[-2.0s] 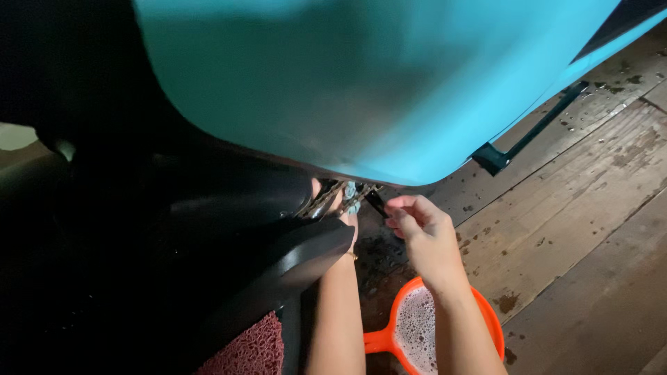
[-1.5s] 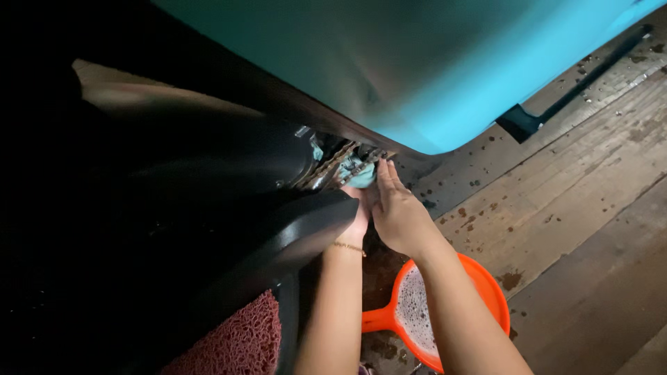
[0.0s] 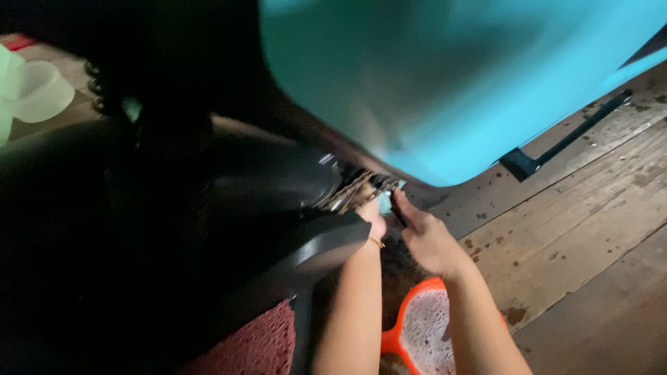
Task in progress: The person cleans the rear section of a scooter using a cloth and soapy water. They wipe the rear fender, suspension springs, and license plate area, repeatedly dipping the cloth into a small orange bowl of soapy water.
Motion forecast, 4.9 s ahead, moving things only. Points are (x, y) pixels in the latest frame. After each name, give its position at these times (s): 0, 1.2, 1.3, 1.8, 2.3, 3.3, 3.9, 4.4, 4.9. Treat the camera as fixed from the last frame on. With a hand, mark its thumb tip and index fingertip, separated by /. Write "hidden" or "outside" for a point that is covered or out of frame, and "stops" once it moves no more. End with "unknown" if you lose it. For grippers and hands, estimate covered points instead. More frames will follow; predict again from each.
light blue and grey cloth: (386, 200) (471, 265) (485, 292) (470, 297) (446, 306) (482, 332) (485, 321) hidden hidden
left hand: (364, 182)/(376, 185) (456, 279)/(452, 258) (435, 268)/(436, 250) (453, 307)/(436, 255) (429, 305)/(434, 273) (501, 326)/(484, 305) (503, 353)/(497, 326) (491, 305)/(471, 302) (477, 289)/(468, 296)
right hand: (410, 234)/(397, 191) (476, 271)/(469, 252) (480, 288)/(478, 268) (456, 295)/(451, 296) (436, 334)/(438, 314) (514, 314)/(503, 305) (497, 285)/(459, 281) (496, 281)/(461, 276) (488, 284)/(455, 286)

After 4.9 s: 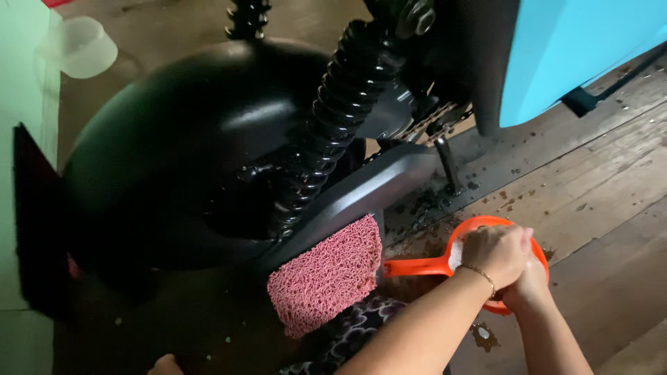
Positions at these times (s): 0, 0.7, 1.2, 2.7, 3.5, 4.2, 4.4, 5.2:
light blue and grey cloth: hidden (545, 180) (415, 108) outside (235, 199) (347, 30) (209, 103) (339, 94)
left hand: (528, 236)/(517, 244) (513, 205)/(544, 165) (363, 22)/(370, 15) outside/(369, 48) outside/(260, 13) outside outside (150, 15)/(179, 32)
right hand: (532, 234)/(497, 239) (539, 178)/(533, 140) (417, 123)/(413, 101) (522, 67)/outside (247, 222)/(234, 181) (253, 35)/(284, 27) (120, 195)/(106, 139) (213, 52)/(254, 57)

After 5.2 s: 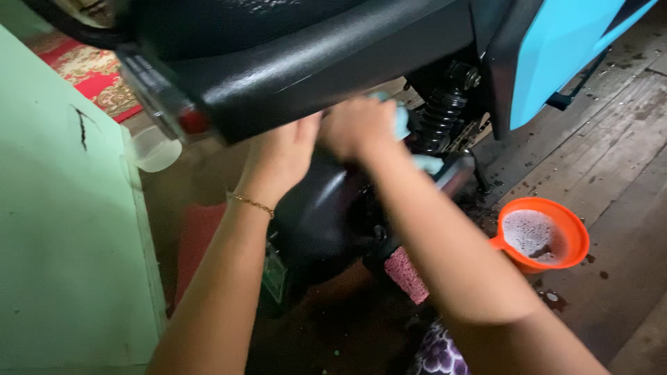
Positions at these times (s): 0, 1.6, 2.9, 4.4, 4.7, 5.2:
light blue and grey cloth: (401, 127) outside (445, 192) (471, 171) (457, 165) (477, 161)
left hand: (312, 114)/(311, 118) (384, 161)/(369, 127) (401, 169)/(399, 148) (432, 181)/(411, 175) (432, 177)/(414, 177) (436, 174)/(415, 177)
right hand: (324, 124)/(338, 121) outside (460, 197)/(444, 178) (427, 200)/(452, 163) (442, 195)/(449, 158) (446, 186)/(472, 149)

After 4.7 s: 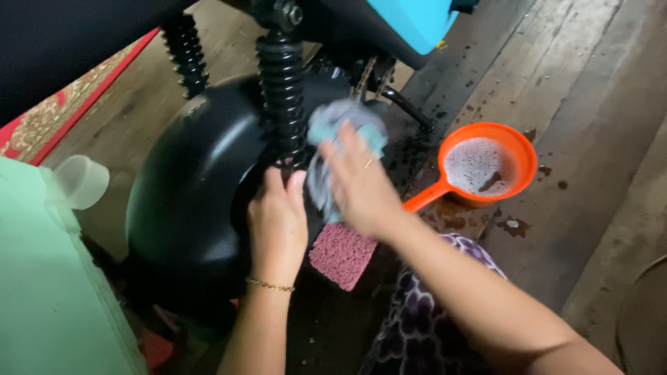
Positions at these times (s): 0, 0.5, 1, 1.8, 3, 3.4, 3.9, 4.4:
light blue and grey cloth: (342, 144) (369, 131) (382, 140) (371, 186) (368, 114) (328, 179) (298, 225) (292, 246)
pink textured footrest mat: (344, 250) (344, 250) (344, 250) (350, 215) (316, 264) stops
left hand: (301, 173)/(288, 174) (306, 167)/(290, 174) (308, 174)/(296, 175) (348, 238)/(339, 241) (337, 248)/(330, 225) (227, 207)/(218, 189) (227, 224)/(226, 209) (263, 233)/(259, 217)
right hand: (336, 181)/(328, 139) (343, 168)/(359, 118) (383, 134)/(397, 102) (383, 183)/(385, 173) (378, 93)/(375, 86) (307, 222)/(300, 208) (293, 276)/(271, 271) (302, 227)/(285, 203)

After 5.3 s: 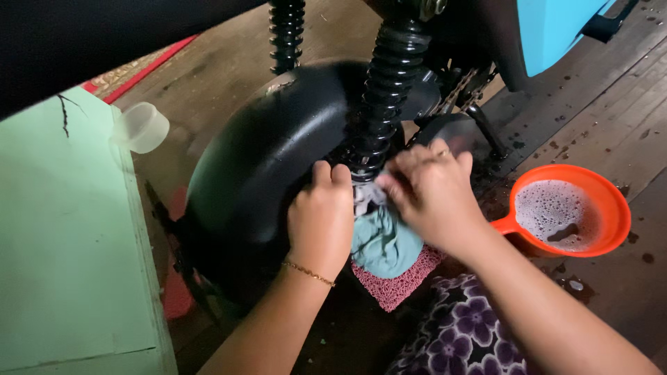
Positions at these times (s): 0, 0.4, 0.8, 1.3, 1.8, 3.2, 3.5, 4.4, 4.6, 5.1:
light blue and grey cloth: (381, 231) (374, 240) (385, 217) (369, 235) (377, 229) (383, 226) (389, 243) (373, 208) (379, 207) (370, 222)
left hand: (338, 183)/(335, 184) (325, 237)/(325, 228) (343, 203)/(342, 203) (322, 220)/(318, 222) (332, 224)/(340, 207) (326, 217)/(324, 203) (370, 238)/(357, 221) (328, 167)/(329, 169) (340, 169)/(339, 170) (318, 224)/(316, 221)
right hand: (382, 183)/(393, 174) (381, 205)/(391, 197) (396, 160)/(401, 152) (380, 204)/(384, 195) (384, 171)/(390, 159) (411, 196)/(405, 176) (408, 216)/(387, 211) (395, 140)/(399, 136) (395, 135)/(396, 127) (405, 178)/(409, 177)

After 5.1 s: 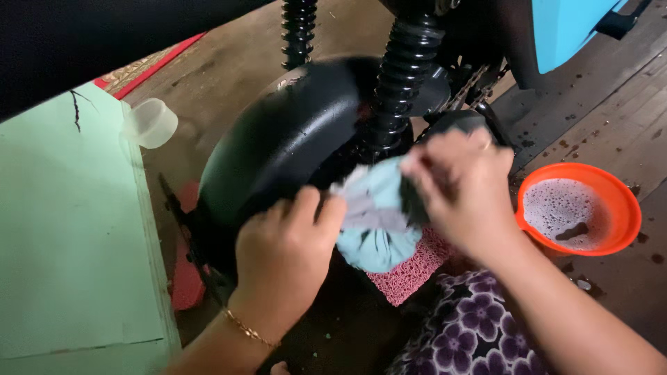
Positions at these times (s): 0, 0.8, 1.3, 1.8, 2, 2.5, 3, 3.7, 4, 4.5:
light blue and grey cloth: (377, 214) (376, 185) (379, 186) (376, 178) (341, 168) (391, 174) (365, 153) (372, 155) (365, 156) (371, 141)
left hand: (327, 214)/(325, 212) (329, 138)/(330, 140) (337, 161)/(335, 158) (318, 117)/(318, 117) (290, 73)/(278, 85) (362, 111)/(362, 116) (293, 59)/(283, 83) (309, 39)/(315, 43) (294, 59)/(290, 87) (325, 26)/(331, 26)
right hand: (412, 171)/(416, 171) (411, 121)/(424, 116) (414, 107)/(425, 102) (422, 109)/(434, 104) (390, 146)/(405, 142) (431, 73)/(434, 64) (432, 101)/(452, 98) (424, 98)/(438, 93) (439, 84)/(453, 76) (436, 67)/(451, 63)

